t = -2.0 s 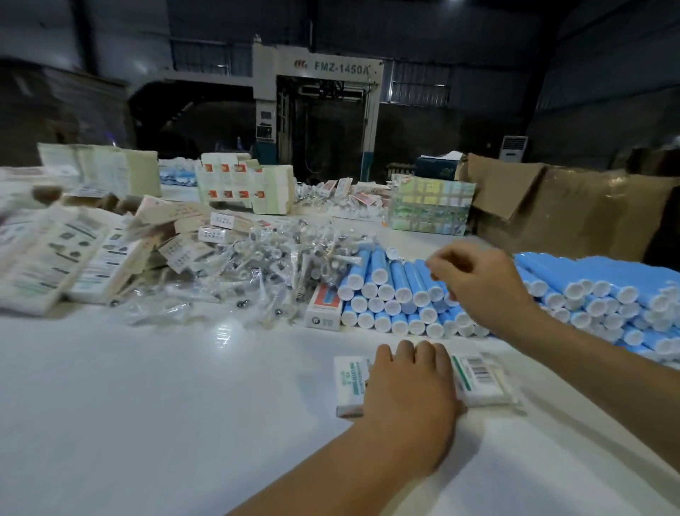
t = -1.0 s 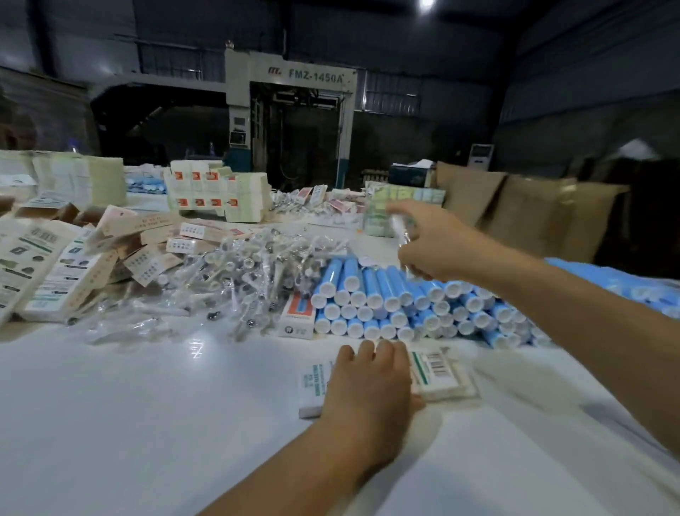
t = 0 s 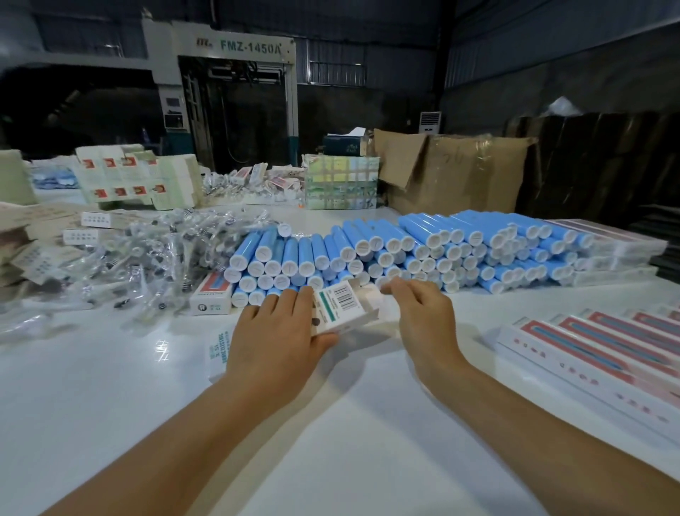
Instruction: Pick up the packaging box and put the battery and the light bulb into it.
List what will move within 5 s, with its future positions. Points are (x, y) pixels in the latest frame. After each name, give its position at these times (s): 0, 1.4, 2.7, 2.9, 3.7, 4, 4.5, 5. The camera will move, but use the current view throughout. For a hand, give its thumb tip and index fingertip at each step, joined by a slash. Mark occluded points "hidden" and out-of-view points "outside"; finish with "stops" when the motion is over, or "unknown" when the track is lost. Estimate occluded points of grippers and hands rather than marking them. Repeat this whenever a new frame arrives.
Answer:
white printed packaging box: (289, 330) (292, 338) (297, 335) (300, 336) (289, 340) (294, 349) (287, 333) (302, 322)
left hand: (340, 321)/(312, 271) (346, 333)/(315, 288) (348, 333)/(316, 280) (347, 344)/(312, 295) (347, 328)/(313, 274) (346, 362)/(313, 313) (347, 318)/(310, 266) (273, 269)/(305, 276)
right hand: (392, 278)/(377, 288) (358, 320)/(338, 313) (369, 302)/(347, 292) (369, 305)/(345, 289) (363, 308)/(364, 314) (361, 312)/(356, 312) (363, 293)/(355, 302) (305, 347)/(301, 288)

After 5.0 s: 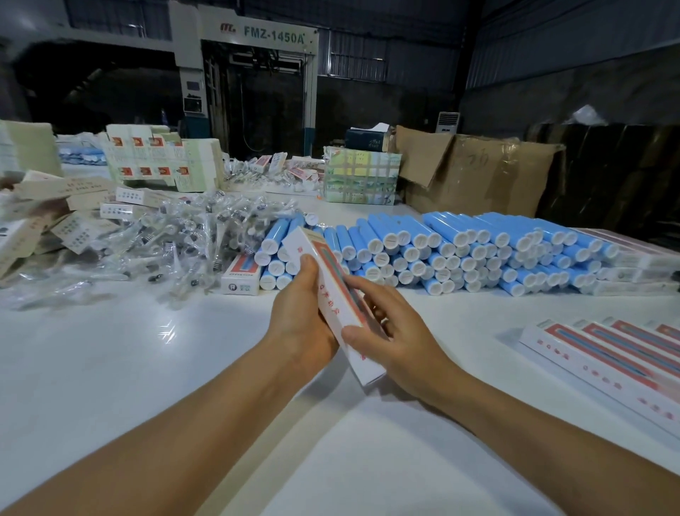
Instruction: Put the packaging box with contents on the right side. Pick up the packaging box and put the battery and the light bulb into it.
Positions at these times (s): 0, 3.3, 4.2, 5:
white printed packaging box: (338, 306) hidden (611, 379) (611, 379)
white printed packaging box: (19, 243) hidden (326, 324) (303, 318)
blue cylinder with white cap: (295, 225) (295, 225) (295, 225) (309, 229)

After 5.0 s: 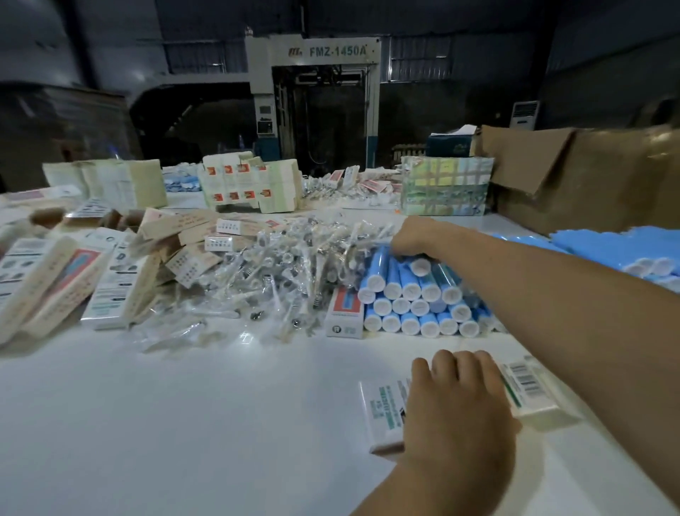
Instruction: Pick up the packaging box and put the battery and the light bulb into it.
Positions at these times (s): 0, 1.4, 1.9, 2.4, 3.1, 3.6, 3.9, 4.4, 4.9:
white printed packaging box: (459, 402) hidden hidden hidden (468, 390) (447, 369) (446, 370) (455, 385) (464, 384)

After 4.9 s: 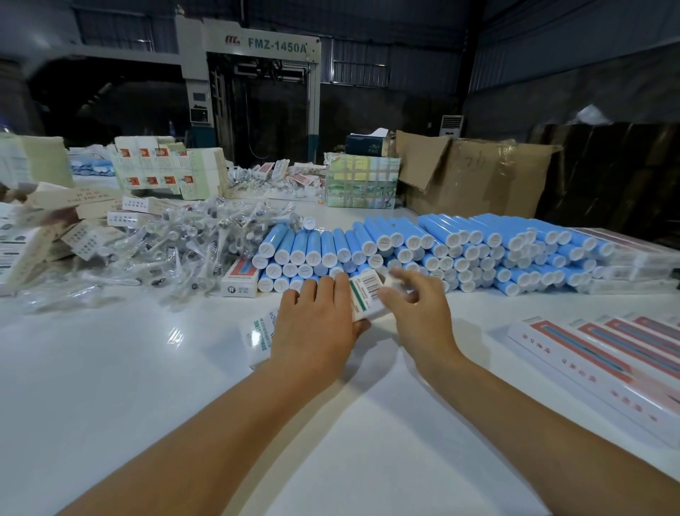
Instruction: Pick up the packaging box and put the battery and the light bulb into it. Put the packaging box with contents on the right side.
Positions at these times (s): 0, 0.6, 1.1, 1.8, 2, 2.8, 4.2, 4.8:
white printed packaging box: (317, 316) (324, 324) (318, 322) (320, 322) (306, 315) (310, 327) (597, 367) hidden
left hand: (368, 310)/(340, 263) (390, 329)/(353, 272) (367, 327)/(336, 281) (376, 323)/(346, 270) (361, 309)/(331, 260) (371, 319)/(341, 269) (303, 274)/(318, 290) (351, 340)/(355, 347)
right hand: (383, 284)/(388, 267) (382, 295)/(371, 303) (384, 279)/(357, 280) (383, 290)/(375, 266) (379, 288)/(379, 285) (373, 297)/(364, 286) (613, 375)/(603, 335) (361, 311)/(350, 313)

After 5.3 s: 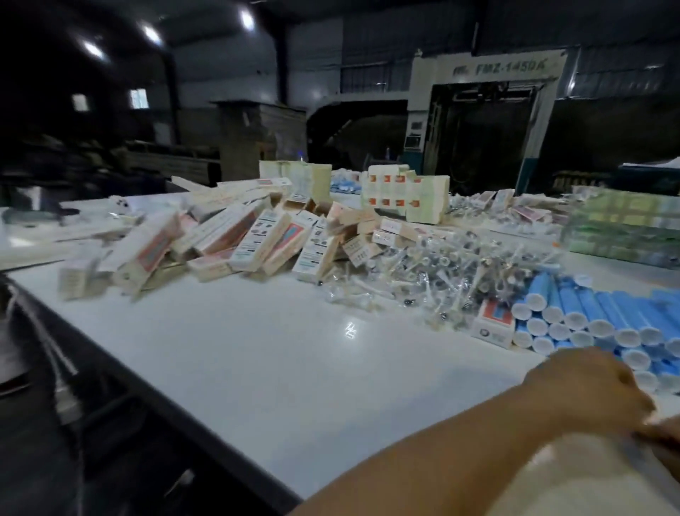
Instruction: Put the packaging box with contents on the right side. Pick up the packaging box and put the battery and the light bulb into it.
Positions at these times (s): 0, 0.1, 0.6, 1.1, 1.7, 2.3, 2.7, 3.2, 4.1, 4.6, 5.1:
white printed packaging box: (259, 240) (259, 240) hidden hidden (631, 419) (627, 439) (623, 432) (619, 420) (638, 440) hidden hidden

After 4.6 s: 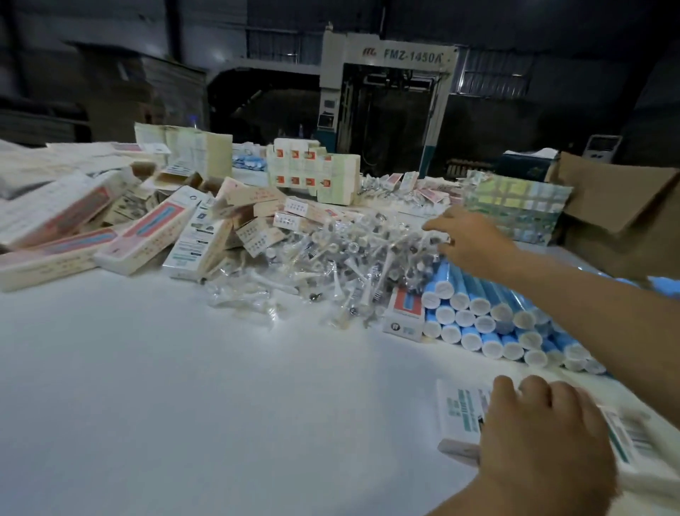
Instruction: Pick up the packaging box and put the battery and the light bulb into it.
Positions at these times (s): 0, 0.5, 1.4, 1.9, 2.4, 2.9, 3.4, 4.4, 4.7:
white printed packaging box: hidden hidden (538, 414) (529, 401) (525, 418) (555, 407) (549, 431) (536, 421) (523, 429)

